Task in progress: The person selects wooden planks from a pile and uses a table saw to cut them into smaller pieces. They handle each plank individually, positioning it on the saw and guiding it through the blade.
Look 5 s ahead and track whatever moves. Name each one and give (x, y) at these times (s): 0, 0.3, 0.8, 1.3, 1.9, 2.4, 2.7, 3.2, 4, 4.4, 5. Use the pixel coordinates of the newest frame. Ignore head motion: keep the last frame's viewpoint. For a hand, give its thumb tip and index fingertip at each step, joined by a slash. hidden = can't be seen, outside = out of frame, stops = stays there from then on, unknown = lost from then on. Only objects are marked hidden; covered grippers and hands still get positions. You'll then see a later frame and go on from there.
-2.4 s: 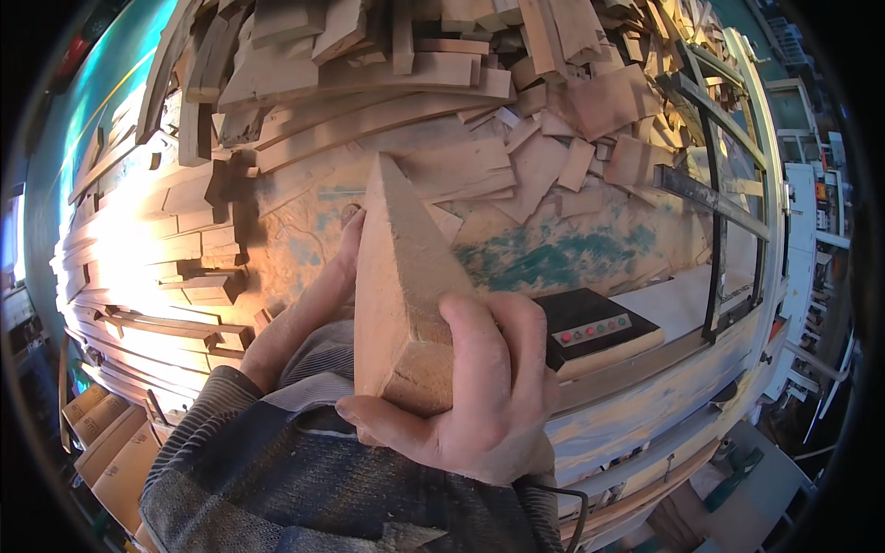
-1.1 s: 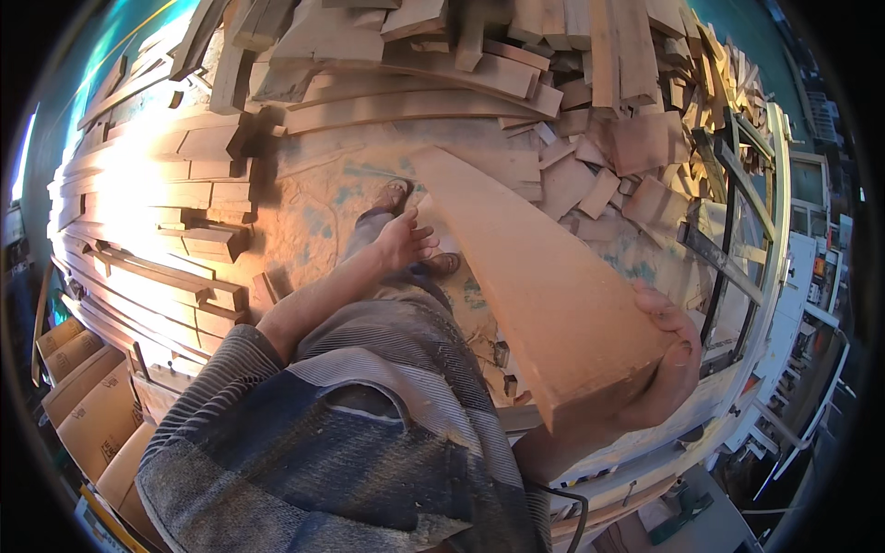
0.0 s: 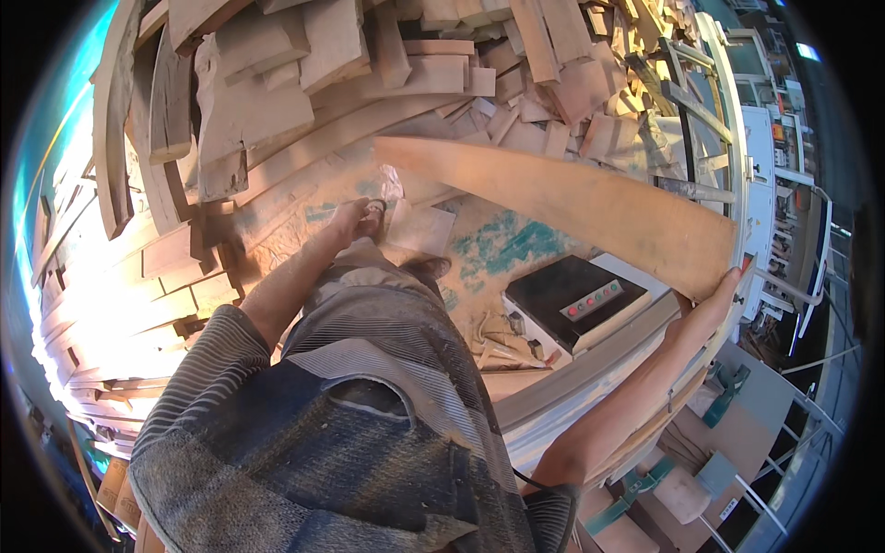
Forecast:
long wooden plank: (567, 200) (571, 202) (556, 236) (477, 294) (485, 372) (530, 375) (582, 362) (609, 396) (642, 380) (645, 377) (645, 361)
left hand: (367, 197)/(373, 206) (371, 202)/(376, 209) (394, 182)/(397, 196) (414, 221)/(423, 234) (429, 249)/(436, 261) (541, 328)/(538, 325) (603, 368)/(598, 361) (608, 414)/(602, 406) (645, 366)/(644, 354) (655, 361)/(654, 352) (675, 300)/(678, 290)
right hand: (737, 269)/(727, 261) (723, 265)/(704, 272) (682, 352)/(692, 318) (640, 419)/(627, 402) (559, 480)/(557, 466) (502, 513)/(500, 497) (443, 497)/(446, 479) (473, 480)/(461, 463) (540, 454)/(529, 443) (558, 438)/(540, 428) (561, 433)/(542, 421)

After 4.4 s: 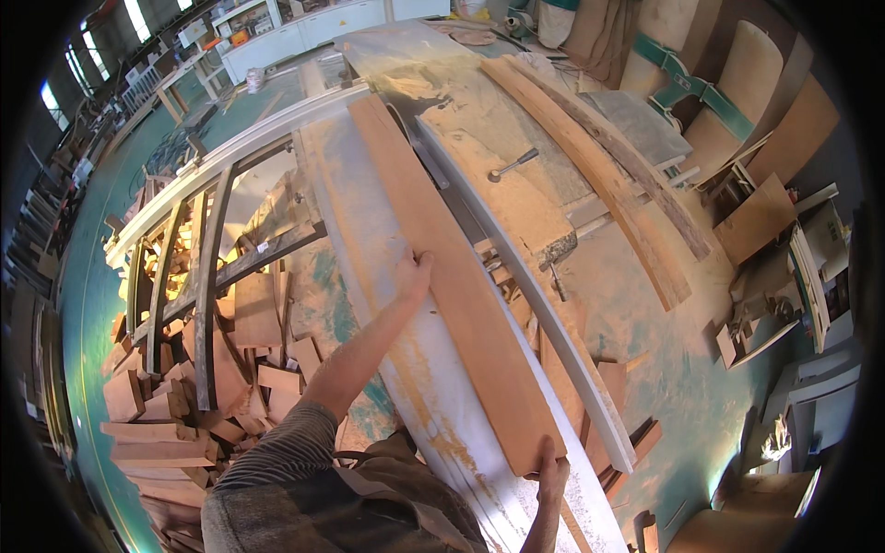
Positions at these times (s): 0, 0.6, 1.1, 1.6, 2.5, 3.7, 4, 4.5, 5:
long wooden plank: (456, 274) (449, 253) (469, 255) (459, 265) (462, 297) (453, 313) (447, 310) (448, 311) (461, 316)
saw's sliding table with crosscut frame: (415, 318) (415, 318) (407, 282) (398, 291) (412, 324) (415, 341) stops
left hand: (432, 254)/(423, 254) (327, 269)/(319, 261) (289, 265)/(272, 245) (290, 268)/(274, 249) (307, 335)/(282, 311) (325, 311)/(316, 295) (392, 259)/(377, 243) (411, 240)/(400, 223) (411, 238)/(395, 221)
right hand: (550, 440)/(545, 445) (547, 429)/(534, 443) (558, 440)/(551, 452) (551, 438)/(553, 449) (570, 505)/(569, 503) (563, 524)/(567, 521) (562, 524)/(565, 523) (554, 531)/(558, 531) (559, 524)/(559, 519)

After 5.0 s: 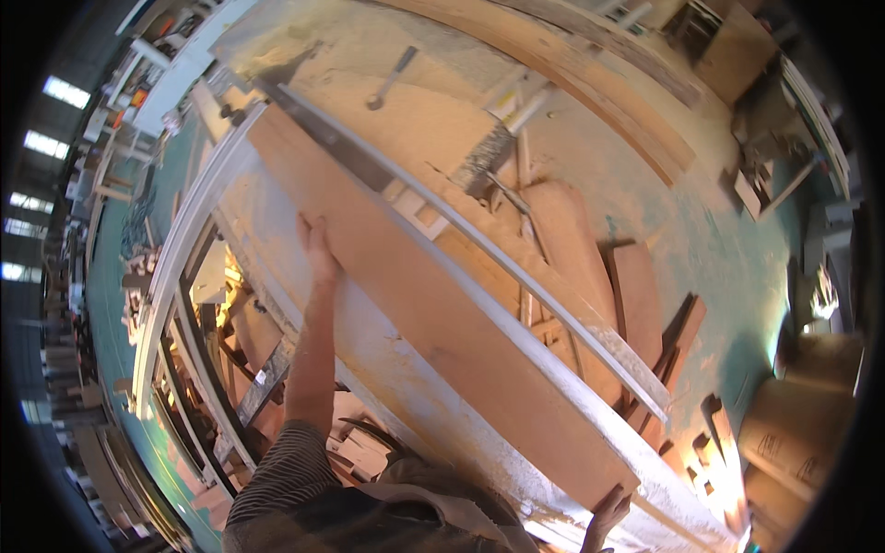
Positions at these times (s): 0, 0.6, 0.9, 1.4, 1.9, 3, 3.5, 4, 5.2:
long wooden plank: (401, 283) (549, 412) (574, 413) (593, 416) (607, 422) (522, 363) (508, 353) (507, 351) (632, 435)
left hand: (319, 220)/(303, 210) (515, 434)/(550, 416) (529, 422)/(556, 411) (526, 408)/(559, 391) (545, 425)/(580, 402) (516, 327)/(508, 302) (521, 326)/(512, 305) (521, 322)/(508, 302) (635, 471)/(647, 440)
right hand: (624, 487)/(627, 476) (624, 485)/(623, 485) (631, 478)/(630, 482) (638, 465)/(637, 474) (636, 467)/(639, 471) (650, 469)/(647, 460) (651, 472)/(648, 463) (651, 469)/(647, 461) (641, 473)/(642, 475)

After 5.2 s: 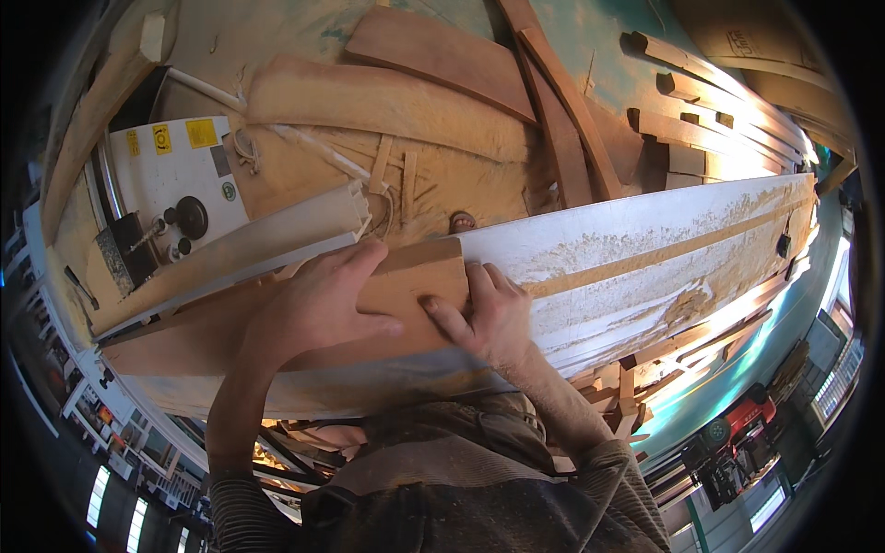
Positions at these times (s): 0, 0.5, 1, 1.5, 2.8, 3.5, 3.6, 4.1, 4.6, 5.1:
long wooden plank: (283, 321) (294, 315) (289, 317) (275, 331) (201, 337) stops
left hand: (390, 323)/(377, 257) (391, 322)/(381, 249) (391, 320)/(380, 249) (312, 338)/(284, 321) (149, 319)/(147, 340) stops
right hand: (429, 302)/(465, 281) (426, 299)/(464, 283) (425, 296)/(463, 282) (454, 281)/(494, 268) (486, 245)/(515, 220) (497, 238)/(524, 213) (497, 237)/(524, 211) (485, 239)/(531, 189) (465, 256)/(532, 186) (491, 241)/(523, 205)

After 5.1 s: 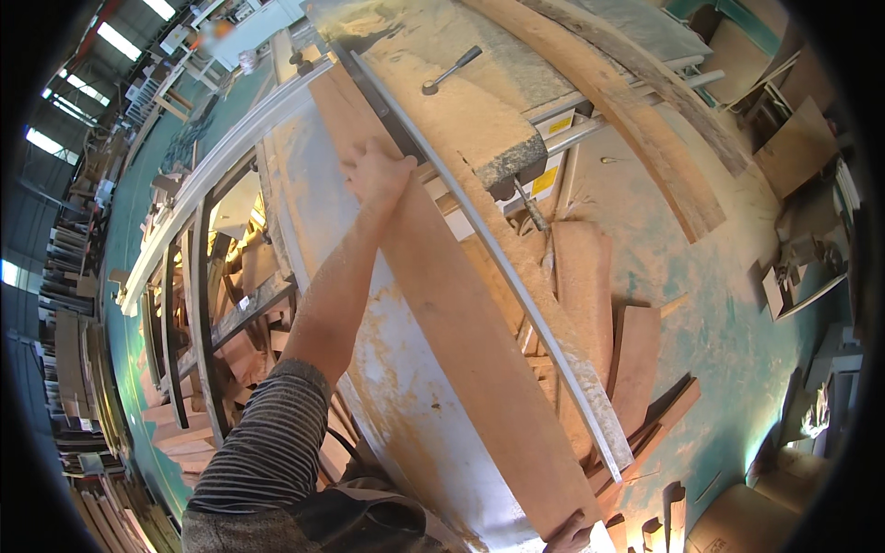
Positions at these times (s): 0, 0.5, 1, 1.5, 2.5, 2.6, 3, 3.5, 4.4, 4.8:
long wooden plank: (429, 270) (427, 272) (429, 274) (428, 257) (438, 259) (440, 266) (441, 272) (436, 258) (397, 195) (387, 185)
saw's sliding table with crosscut frame: (387, 332) (387, 332) (387, 332) (387, 332) (387, 332) (387, 332) (386, 347) (383, 333) (339, 259) (327, 238)
left hand: (410, 165)/(376, 146) (409, 165)/(374, 146) (368, 186)/(361, 180) (347, 194)/(361, 187) (427, 261)/(391, 207) (439, 293)/(404, 220) (436, 305)/(408, 229) (428, 287)/(398, 213) (393, 217)/(369, 161) (384, 201)/(363, 152)
right hand: (581, 510)/(592, 509) (579, 511)/(585, 510) (582, 509)/(590, 507) (582, 509)/(589, 508) (581, 511)/(598, 500) (579, 513)/(583, 504) (576, 507)/(565, 515) (572, 497)/(561, 513) (554, 452)/(540, 472) (546, 438)/(536, 457)

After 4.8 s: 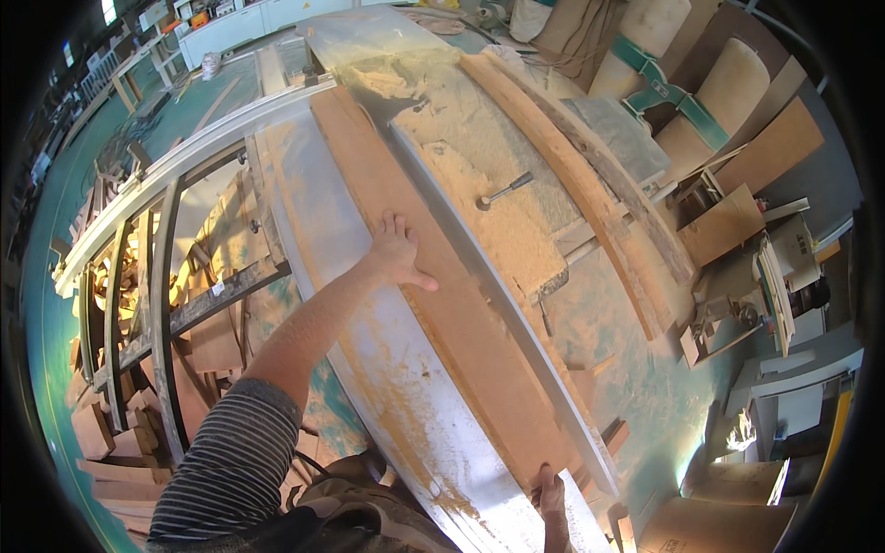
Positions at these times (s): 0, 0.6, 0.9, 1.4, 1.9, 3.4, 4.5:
long wooden plank: (429, 270) (422, 257) (423, 251) (416, 241) (408, 231) (395, 212) (385, 196)
saw's sliding table with crosscut frame: (380, 315) (377, 303) (376, 298) (368, 285) (361, 275) (347, 248) (339, 226)
left hand: (429, 285)/(404, 232) (423, 256)/(397, 220) (421, 247)/(396, 216) (414, 238)/(391, 208) (409, 229)/(388, 201) (393, 202)/(374, 176) (382, 182)/(365, 160)
right hand: (548, 464)/(534, 481) (541, 458)/(527, 476) (542, 455)/(526, 474) (537, 447)/(522, 468) (533, 439)/(519, 458) (516, 415)/(502, 437) (502, 387)/(488, 418)

